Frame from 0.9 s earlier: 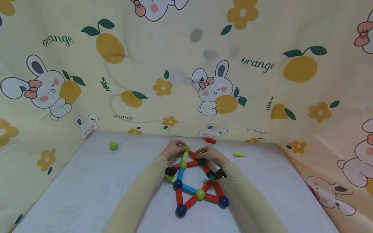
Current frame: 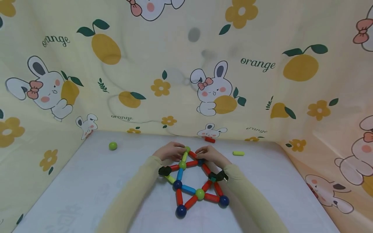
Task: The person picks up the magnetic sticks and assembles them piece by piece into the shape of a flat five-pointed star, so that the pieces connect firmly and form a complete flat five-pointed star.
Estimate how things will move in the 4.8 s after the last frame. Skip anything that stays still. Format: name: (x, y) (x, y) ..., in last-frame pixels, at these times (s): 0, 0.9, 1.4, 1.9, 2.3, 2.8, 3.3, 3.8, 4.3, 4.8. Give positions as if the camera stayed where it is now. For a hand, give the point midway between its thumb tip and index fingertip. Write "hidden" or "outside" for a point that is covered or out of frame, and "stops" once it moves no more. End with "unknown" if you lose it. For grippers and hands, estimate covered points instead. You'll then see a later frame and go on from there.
lime green magnetic stick: (238, 153) (238, 153) (238, 153) (238, 153) (237, 153) (232, 152) (217, 153) (205, 157) (203, 159) (201, 158)
left hand: (189, 149) (169, 167) (166, 170) (164, 172) stops
right hand: (199, 155) (205, 158) (208, 151) (237, 147) (240, 152) (235, 151) (219, 153) (207, 156) (204, 158) (209, 145)

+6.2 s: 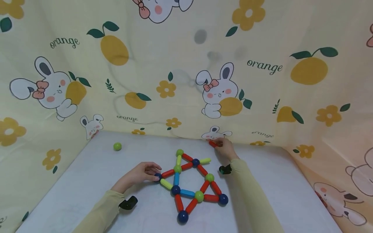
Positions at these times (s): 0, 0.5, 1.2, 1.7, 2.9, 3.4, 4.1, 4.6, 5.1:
lime green magnetic stick: (205, 161) (205, 161) (205, 161) (205, 161) (205, 161) (205, 161) (197, 156) (185, 154) (184, 156)
red magnetic stick: (213, 144) (215, 144) (222, 158) (219, 171) (213, 169) (213, 169) (206, 161) (195, 154) (194, 155)
left hand: (164, 173) (164, 174) (164, 174) (164, 174) (164, 174) (162, 171) (166, 184) (177, 199) (174, 187)
right hand: (218, 145) (219, 145) (228, 156) (223, 168) (222, 164) (227, 190) (229, 180) (228, 164) (226, 193)

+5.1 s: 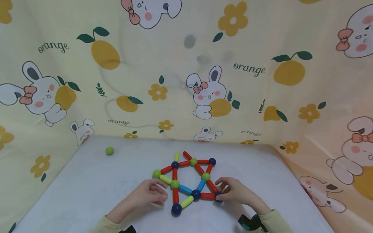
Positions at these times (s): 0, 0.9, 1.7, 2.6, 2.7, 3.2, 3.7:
green magnetic ball: (110, 151) (110, 150) (162, 145) (179, 148) (179, 147) (179, 149) hidden
left hand: (168, 187) (116, 147) (167, 144) (183, 145) stops

